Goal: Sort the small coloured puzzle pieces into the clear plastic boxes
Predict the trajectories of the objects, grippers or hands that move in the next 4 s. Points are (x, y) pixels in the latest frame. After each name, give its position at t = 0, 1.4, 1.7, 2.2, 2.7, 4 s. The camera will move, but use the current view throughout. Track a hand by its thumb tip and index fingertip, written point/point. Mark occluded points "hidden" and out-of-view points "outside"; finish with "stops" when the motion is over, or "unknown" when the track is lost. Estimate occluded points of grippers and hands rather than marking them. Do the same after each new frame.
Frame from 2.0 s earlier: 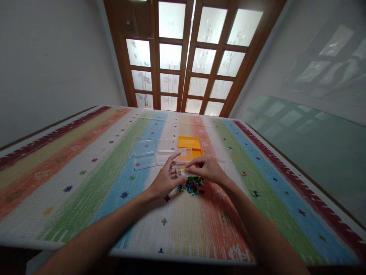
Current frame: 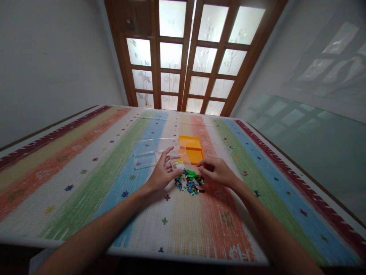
small clear hinged plastic box: (178, 157) (178, 156) (178, 156) (178, 157) (178, 157) (188, 164)
left hand: (184, 171)/(173, 148) (183, 169)/(173, 147) (183, 169)/(174, 147) (183, 169)/(173, 147) (183, 169)/(173, 146) (189, 180)/(182, 154)
right hand: (199, 168)/(197, 170) (202, 191)/(189, 191) (201, 185)/(190, 180) (198, 180)/(188, 177) (200, 176)/(191, 172) (196, 183)/(197, 160)

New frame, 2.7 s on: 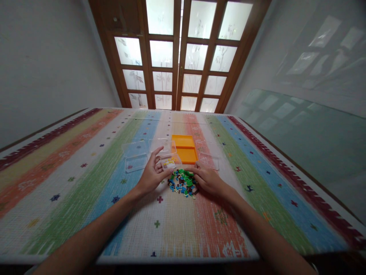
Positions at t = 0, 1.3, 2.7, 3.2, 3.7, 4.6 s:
small clear hinged plastic box: (168, 157) (179, 164) (137, 159) (109, 163) (111, 165) (112, 165)
left hand: (174, 170)/(164, 147) (180, 181)/(173, 154) (137, 178)/(138, 176) (110, 178)/(109, 178) (114, 178)/(114, 179) (166, 179)/(166, 181)
right hand: (194, 175)/(184, 172) (188, 183)/(188, 159) (188, 176)/(187, 165) (191, 172)/(188, 166) (192, 170)/(189, 166) (197, 168)/(195, 167)

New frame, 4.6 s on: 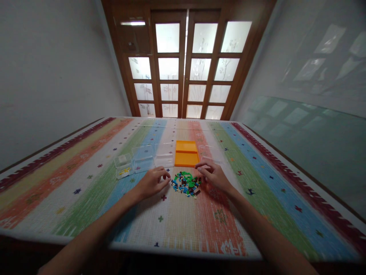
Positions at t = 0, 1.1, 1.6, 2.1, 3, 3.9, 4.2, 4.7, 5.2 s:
large clear hinged plastic box: (144, 159) (144, 159) (144, 159) (144, 154) (152, 147) (183, 154) (184, 156) (175, 153) (175, 153)
left hand: (169, 179)/(170, 181) (171, 177)/(173, 178) (171, 174)/(173, 176) (148, 171)/(149, 169) (157, 158)/(161, 157) (183, 173)/(178, 153) (183, 177)/(177, 148) (179, 173)/(167, 144) (179, 172)/(170, 144)
right hand: (198, 169)/(196, 169) (200, 173)/(198, 175) (199, 178)/(196, 180) (198, 179)/(195, 181) (195, 174)/(193, 172) (196, 173)/(197, 155) (196, 176)/(196, 153) (202, 181)/(198, 181) (201, 179)/(199, 182)

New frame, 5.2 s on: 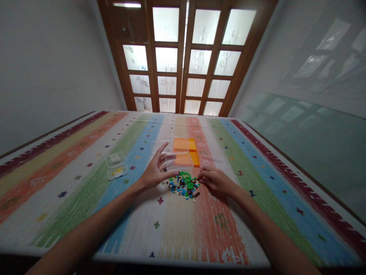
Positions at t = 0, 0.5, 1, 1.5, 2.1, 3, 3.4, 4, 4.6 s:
large clear hinged plastic box: (174, 154) (175, 158) (175, 159) (176, 160) (181, 165) stops
left hand: (178, 173)/(167, 143) (179, 177)/(168, 146) (178, 178)/(167, 147) (179, 180)/(169, 149) (182, 185)/(173, 151) (183, 186)/(175, 152) (184, 188)/(176, 153) stops
right hand: (200, 179)/(198, 183) (200, 180)/(195, 182) (200, 180)/(196, 183) (200, 167)/(199, 169) (182, 171)/(178, 172) (183, 174)/(179, 175) (183, 175)/(180, 176) (183, 177)/(178, 178) (182, 178)/(177, 179)

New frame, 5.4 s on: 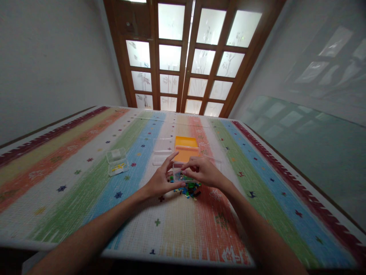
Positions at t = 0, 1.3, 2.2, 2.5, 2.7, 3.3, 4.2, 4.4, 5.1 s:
large clear hinged plastic box: (185, 165) (178, 158) (178, 158) (178, 158) (178, 158) (183, 163) stops
long brown puzzle piece: (197, 194) (197, 194) (197, 194) (197, 194) (197, 194) (197, 194) (197, 194) (197, 193) (195, 178)
short brown puzzle piece: hidden hidden hidden hidden (198, 177) (191, 166) (187, 168) stops
left hand: (185, 186)/(179, 152) (181, 179)/(171, 148) (181, 178)/(171, 147) (181, 177)/(170, 147) (180, 177)/(170, 147) (185, 182)/(174, 150) stops
right hand: (184, 172)/(181, 173) (201, 181)/(196, 183) (202, 180)/(199, 180) (201, 180)/(198, 180) (202, 179)/(199, 180) (192, 169)/(192, 169) (198, 174)/(197, 176) (201, 194)/(200, 195) (197, 180)/(196, 181)

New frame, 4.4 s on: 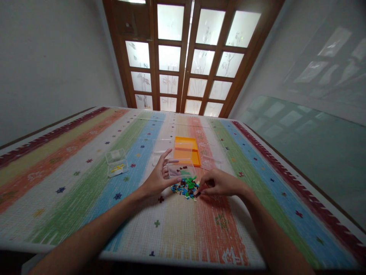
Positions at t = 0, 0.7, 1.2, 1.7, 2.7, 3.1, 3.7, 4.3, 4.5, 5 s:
large clear hinged plastic box: (180, 162) (181, 163) (185, 167) (183, 166) (178, 161) (181, 164) (186, 169) stops
long brown puzzle piece: (197, 194) (194, 179) (190, 176) (188, 172) (185, 167) (187, 171) hidden hidden hidden hidden
left hand: (182, 180)/(171, 150) (183, 182)/(173, 150) (186, 187)/(177, 153) (185, 185)/(175, 152) (180, 178)/(170, 149) (183, 182)/(173, 151) (189, 190)/(181, 156) stops
right hand: (201, 195)/(200, 196) (197, 181)/(195, 182) (193, 178)/(190, 183) (194, 171)/(193, 174) (196, 192)/(193, 193) (195, 183)/(195, 182) (186, 175)/(185, 175) (183, 175)/(184, 177) (186, 172)/(185, 175) (188, 175)/(183, 174)

